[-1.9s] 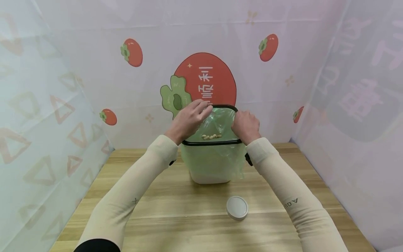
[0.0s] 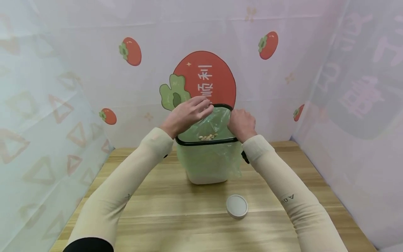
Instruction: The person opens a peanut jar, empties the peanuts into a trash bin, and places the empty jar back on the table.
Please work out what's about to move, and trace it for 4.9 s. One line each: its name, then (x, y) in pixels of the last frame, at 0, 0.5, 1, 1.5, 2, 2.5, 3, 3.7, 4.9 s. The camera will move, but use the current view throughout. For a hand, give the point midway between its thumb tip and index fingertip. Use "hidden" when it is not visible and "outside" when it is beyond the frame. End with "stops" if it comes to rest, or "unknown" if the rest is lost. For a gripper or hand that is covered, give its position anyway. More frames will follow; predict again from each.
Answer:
clear plastic jar: (200, 113) (199, 113) (199, 109) (202, 118) (203, 116) (200, 115) (195, 116) (194, 117) (195, 119)
left hand: (203, 106) (203, 108) (202, 107) (204, 113) (205, 111) (204, 112) (197, 109) (194, 117) (194, 118)

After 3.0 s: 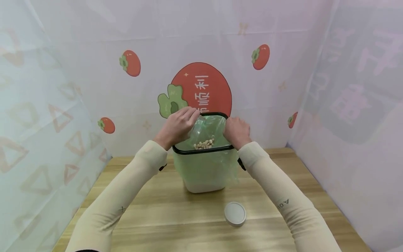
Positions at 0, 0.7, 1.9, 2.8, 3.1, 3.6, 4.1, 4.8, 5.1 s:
left hand: (194, 116) (191, 124) (192, 125) (192, 127) (190, 119) (199, 111) (194, 117) (192, 124) (192, 125)

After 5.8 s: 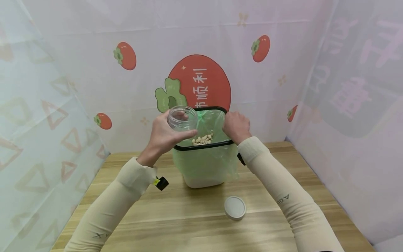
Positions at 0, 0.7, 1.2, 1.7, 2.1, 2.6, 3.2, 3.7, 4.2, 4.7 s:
clear plastic jar: (182, 122) (181, 128) (180, 137) (181, 143) (179, 150) (179, 157) (180, 167) (184, 174) (188, 180) (192, 185)
left hand: (188, 123) (188, 131) (188, 139) (188, 146) (187, 152) (188, 161) (188, 169) (192, 176) (195, 182) (198, 187)

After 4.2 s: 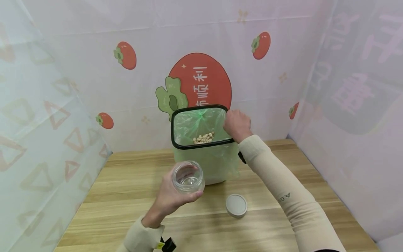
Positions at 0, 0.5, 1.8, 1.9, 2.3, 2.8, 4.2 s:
clear plastic jar: (188, 178) (192, 184) (197, 190) (197, 191) (199, 193) (199, 195) (200, 198)
left hand: (195, 180) (198, 185) (203, 193) (203, 194) (204, 195) (203, 197) (202, 201)

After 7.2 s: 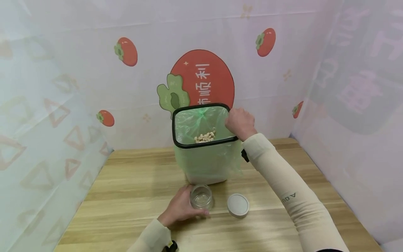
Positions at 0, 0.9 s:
left hand: (202, 201) (193, 192)

